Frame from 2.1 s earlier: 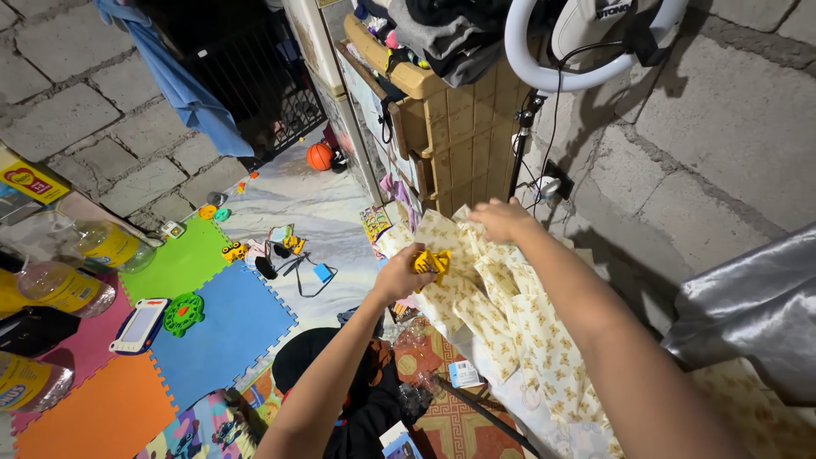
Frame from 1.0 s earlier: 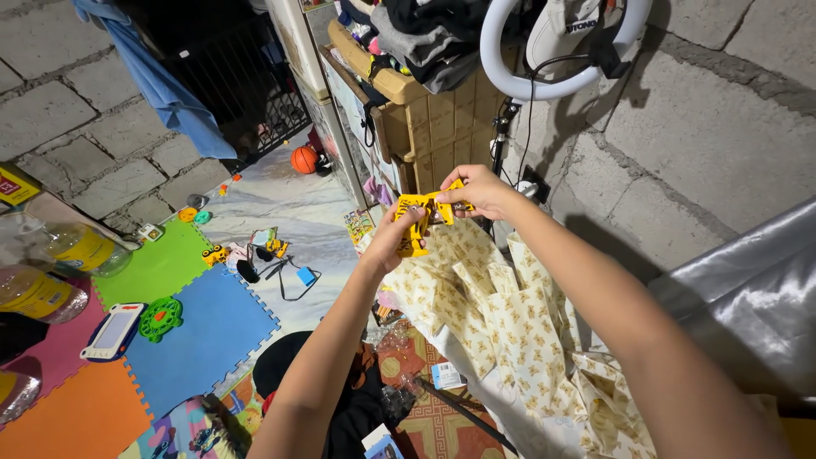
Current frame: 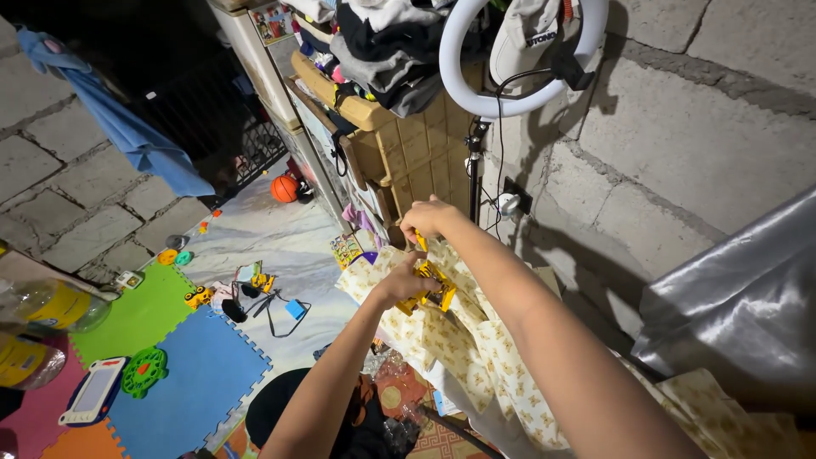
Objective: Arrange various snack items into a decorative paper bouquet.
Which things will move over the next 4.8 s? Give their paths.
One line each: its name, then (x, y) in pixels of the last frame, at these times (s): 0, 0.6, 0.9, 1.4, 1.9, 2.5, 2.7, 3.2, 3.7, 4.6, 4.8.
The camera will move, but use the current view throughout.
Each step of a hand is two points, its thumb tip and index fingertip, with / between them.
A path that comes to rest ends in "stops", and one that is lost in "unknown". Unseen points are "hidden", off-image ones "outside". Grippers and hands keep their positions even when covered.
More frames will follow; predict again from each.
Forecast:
bunch of yellow snack packets: (431, 287) (423, 285) (427, 297) (410, 289) (403, 296) (413, 276) (424, 272) (423, 269) (445, 274) (460, 276) (457, 278)
yellow snack packet: (421, 241) (430, 258) (435, 266) hidden hidden hidden hidden hidden hidden hidden hidden
yellow snack packet: hidden hidden hidden hidden hidden (443, 273) (455, 263) (460, 247) (441, 222) (442, 226) (449, 229)
left hand: (437, 289)/(425, 253) (426, 295)/(418, 269) (430, 310)/(425, 282) (414, 297)/(400, 269) (408, 301)/(397, 278) (422, 272)/(415, 265) (435, 266)/(429, 259) (433, 260)/(431, 256) (454, 286)/(441, 260) (467, 290)/(449, 270) (466, 291)/(446, 268)
right hand: (425, 233)/(416, 241) (444, 260)/(426, 264) (446, 266)/(429, 266) (435, 230)/(418, 229) (446, 254)/(439, 255) (470, 272)/(470, 269) (476, 271)/(472, 264) (460, 241)/(467, 243) (448, 216)/(455, 211) (447, 223)/(450, 215) (456, 223)/(461, 215)

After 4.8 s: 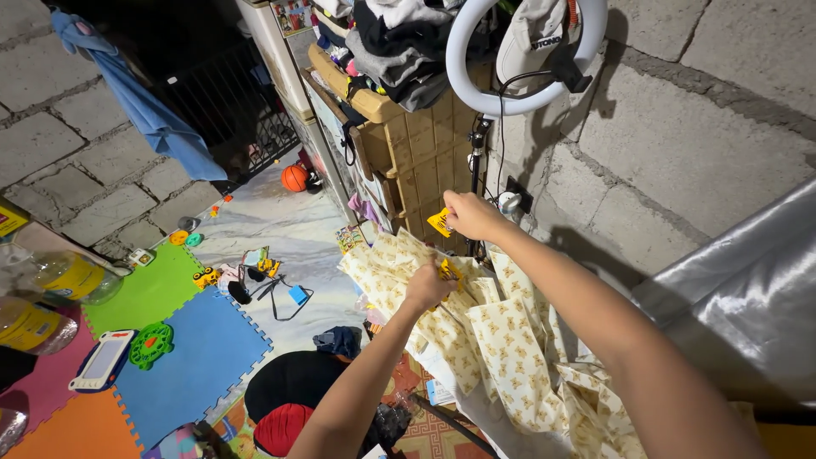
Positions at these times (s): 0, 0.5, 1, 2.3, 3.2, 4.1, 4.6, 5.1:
bunch of yellow snack packets: (447, 272) (451, 275) (456, 283) (447, 280) (402, 279) (456, 300) (460, 296) (467, 311)
yellow snack packet: (441, 222) (470, 254) (469, 250) hidden (402, 248) (480, 272) (490, 243) (492, 276)
left hand: (456, 285)/(438, 262) (456, 291)/(443, 266) (457, 298)/(449, 274) (450, 299)/(448, 265) (397, 251)/(404, 246) (461, 317)/(456, 287) (462, 314)/(466, 291) (466, 326)/(484, 294)
right hand: (449, 216)/(454, 209) (454, 241)/(442, 247) (453, 248)/(457, 241) (464, 265)/(444, 268) (400, 259)/(391, 244) (484, 280)/(475, 259) (492, 240)/(476, 236) (475, 271)/(479, 268)

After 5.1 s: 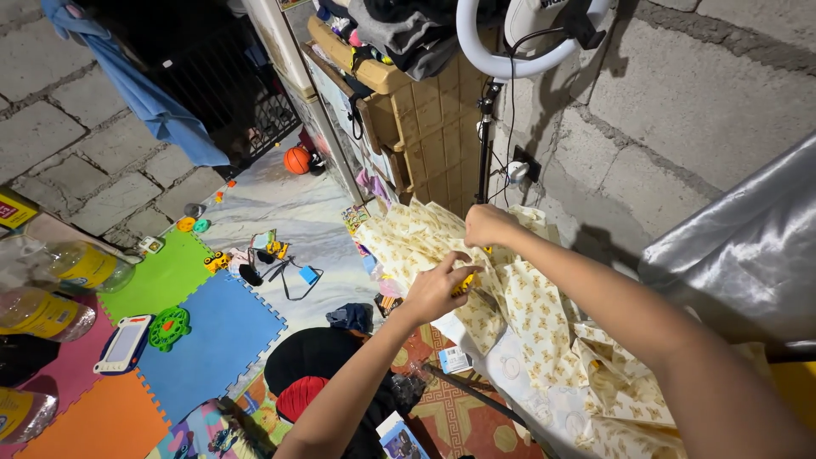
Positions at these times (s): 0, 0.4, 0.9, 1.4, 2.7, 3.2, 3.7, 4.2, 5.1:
bunch of yellow snack packets: (464, 282) (455, 281) (448, 275) (449, 272) (406, 260) hidden hidden hidden hidden
yellow snack packet: (488, 249) (496, 248) (480, 244) (461, 239) (420, 225) (429, 217) (433, 222) (425, 226) (435, 209)
cream patterned wrapping paper: (502, 288) (502, 288) (502, 288) (502, 288) (502, 288) (502, 288) (488, 294) (498, 299) (508, 310)
left hand: (463, 297)/(480, 265) (456, 298)/(465, 274) (445, 286)/(453, 270) (442, 282)/(456, 268) (404, 215)/(422, 228) (413, 262)/(404, 255) (425, 274)/(424, 271) (434, 271)/(437, 266) (424, 258)/(430, 256)
right hand: (472, 244)/(476, 241) (475, 251)/(482, 244) (499, 231)/(502, 226) (455, 247)/(449, 223) (409, 245)/(404, 217) (425, 227)/(428, 197) (432, 229)/(428, 207) (429, 232)/(431, 215) (444, 252)/(433, 234)

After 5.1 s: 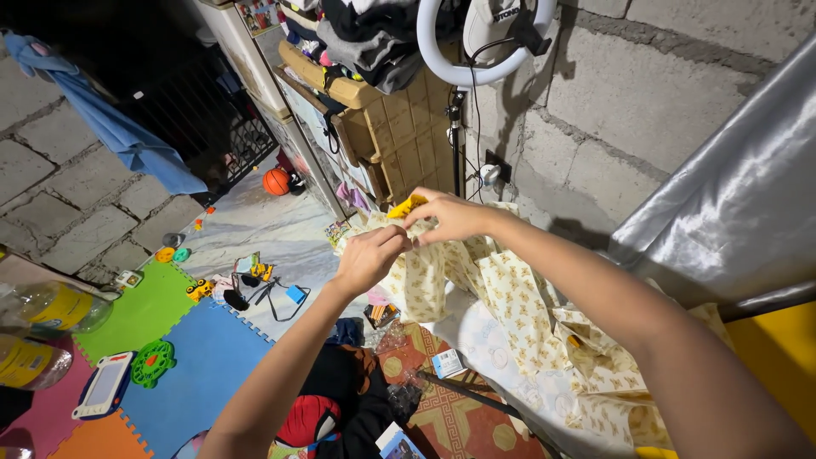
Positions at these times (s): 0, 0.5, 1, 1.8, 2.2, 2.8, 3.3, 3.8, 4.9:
bunch of yellow snack packets: hidden hidden (348, 243) (348, 265) (347, 266) (368, 263) (370, 274) (408, 257) (494, 175)
yellow snack packet: (407, 205) (408, 216) (384, 204) (360, 190) (363, 226) hidden hidden hidden hidden
cream patterned wrapping paper: (465, 272) (457, 272) (459, 278) (447, 281) (448, 279) (456, 278) (458, 279) (470, 273) (470, 273)
left hand: (399, 251)/(405, 247) (385, 246)/(389, 242) (363, 223)/(358, 239) (363, 248)/(365, 237) (364, 251)/(364, 242) (384, 247)/(389, 233) (366, 245)/(368, 248) (406, 244)/(397, 233) (474, 221)/(474, 216)
right hand: (418, 243)/(406, 229) (420, 245)/(419, 239) (376, 236)/(393, 226) (372, 216)/(357, 220) (385, 239)/(383, 244) (393, 257)/(392, 243) (425, 257)/(422, 253) (404, 241)/(406, 223) (487, 176)/(489, 161)

